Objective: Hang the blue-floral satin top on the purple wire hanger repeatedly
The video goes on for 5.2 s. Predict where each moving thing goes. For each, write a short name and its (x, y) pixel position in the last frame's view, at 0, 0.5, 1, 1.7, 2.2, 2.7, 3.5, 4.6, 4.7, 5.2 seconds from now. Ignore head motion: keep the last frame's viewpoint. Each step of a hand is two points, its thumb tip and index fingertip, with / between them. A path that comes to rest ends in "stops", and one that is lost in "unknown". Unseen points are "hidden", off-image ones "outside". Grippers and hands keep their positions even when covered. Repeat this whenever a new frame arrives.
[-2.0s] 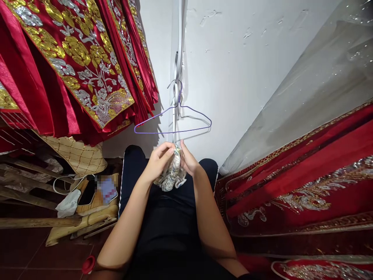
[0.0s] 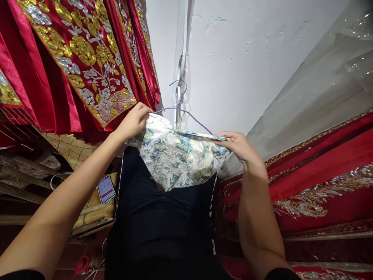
blue-floral satin top: (177, 156) (177, 153) (186, 145) (142, 176) (171, 142) (177, 148) (172, 146) (174, 151) (174, 150) (178, 146)
purple wire hanger: (178, 123) (179, 120) (190, 107) (145, 149) (164, 109) (175, 119) stops
left hand: (147, 116)/(153, 113) (153, 116)/(154, 117) (145, 108)/(147, 102) (147, 151)/(150, 154) (154, 137)/(155, 132) (175, 166)/(173, 167) (173, 161)/(176, 158) (173, 129)/(175, 127) (171, 133)/(173, 131) (174, 156)/(175, 154)

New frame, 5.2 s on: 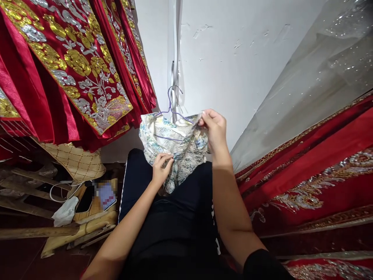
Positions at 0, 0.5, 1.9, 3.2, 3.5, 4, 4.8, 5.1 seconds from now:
blue-floral satin top: (176, 148) (181, 152) (171, 163) (176, 150) (173, 150) (169, 166) (141, 182) (165, 146)
purple wire hanger: (172, 122) (178, 125) (173, 121) (172, 118) (172, 118) (151, 133) (153, 145) (183, 116)
left hand: (173, 158)/(174, 155) (149, 127)/(151, 126) (147, 168)/(140, 173) (140, 118)/(137, 123) (140, 123)/(137, 130) (150, 124)/(150, 127) (173, 137)/(180, 136) (131, 126)/(143, 128)
right hand: (204, 112)/(201, 117) (226, 150)/(229, 151) (189, 137)/(182, 131) unknown

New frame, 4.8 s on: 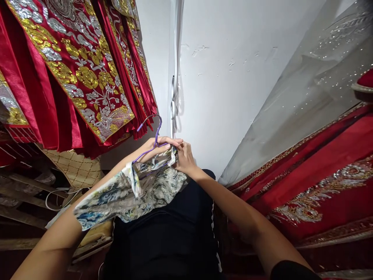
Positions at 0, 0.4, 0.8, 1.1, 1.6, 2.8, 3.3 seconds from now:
blue-floral satin top: (140, 191) (165, 154) (169, 160) (166, 158) (165, 158) (169, 150) (169, 149)
purple wire hanger: (153, 153) (182, 126) (172, 131) stops
left hand: (172, 146)/(179, 145) (132, 134)/(143, 136) (151, 170)/(152, 167) (154, 173)/(155, 169) (153, 178)/(141, 171) (172, 132)/(174, 133) (127, 139)/(129, 143)
right hand: (169, 160)/(172, 141) (197, 144)/(204, 122) (187, 154)/(189, 138) (168, 170)/(167, 184) (173, 176)/(174, 182) (175, 138)/(173, 142) (169, 162)/(168, 170)

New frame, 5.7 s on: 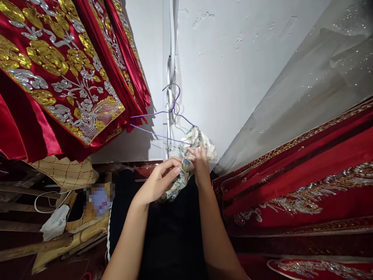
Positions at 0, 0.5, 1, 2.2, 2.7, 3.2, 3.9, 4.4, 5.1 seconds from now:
blue-floral satin top: (189, 159) (184, 176) (177, 172) (166, 165) (161, 168) (173, 164) (173, 162) (148, 169) (160, 171)
purple wire hanger: (167, 125) (167, 125) (167, 125) (173, 127) (174, 130) (176, 126) (175, 127) stops
left hand: (180, 169)/(180, 174) (182, 159)/(184, 161) (175, 156)/(176, 141) (118, 147)/(119, 148) (136, 133)/(142, 123) (144, 130)/(146, 131) (138, 125)/(130, 134) (138, 127)/(128, 138) (140, 130)/(129, 138)
right hand: (195, 150)/(199, 145) (183, 152)/(182, 163) unknown

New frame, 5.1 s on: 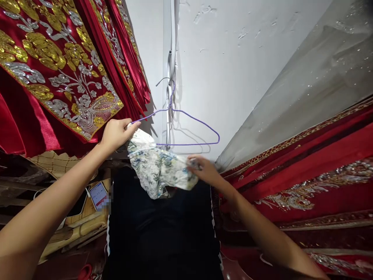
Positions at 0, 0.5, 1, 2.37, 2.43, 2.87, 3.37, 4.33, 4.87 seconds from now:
blue-floral satin top: (159, 167) (176, 163) (174, 162) (164, 183) (156, 194) (138, 182) (166, 152) (173, 153) (173, 149)
purple wire hanger: (173, 126) (182, 123) (173, 124) (148, 138) (147, 156) (138, 153) (151, 119) (172, 123) (172, 123)
left hand: (139, 126)/(127, 135) (145, 131)/(133, 140) (145, 117)/(145, 119) (161, 135)/(169, 130) (157, 144)/(165, 135) (137, 145)/(135, 150) (148, 112)/(145, 115) (167, 154)/(178, 146) (171, 167)/(173, 165)
right hand: (187, 168)/(187, 163) (215, 144)/(228, 130) (213, 153)/(224, 163) (179, 241)/(169, 196) (184, 255)/(163, 206) (194, 138)/(188, 145) unknown

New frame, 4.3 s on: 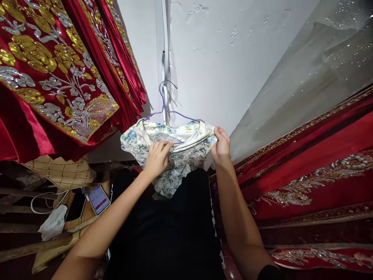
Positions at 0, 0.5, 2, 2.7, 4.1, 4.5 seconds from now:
left hand: (165, 155)/(175, 147) (169, 168)/(171, 166) (172, 174)/(177, 169) (169, 169)/(174, 166) (164, 126)/(165, 126) (164, 129)/(165, 129)

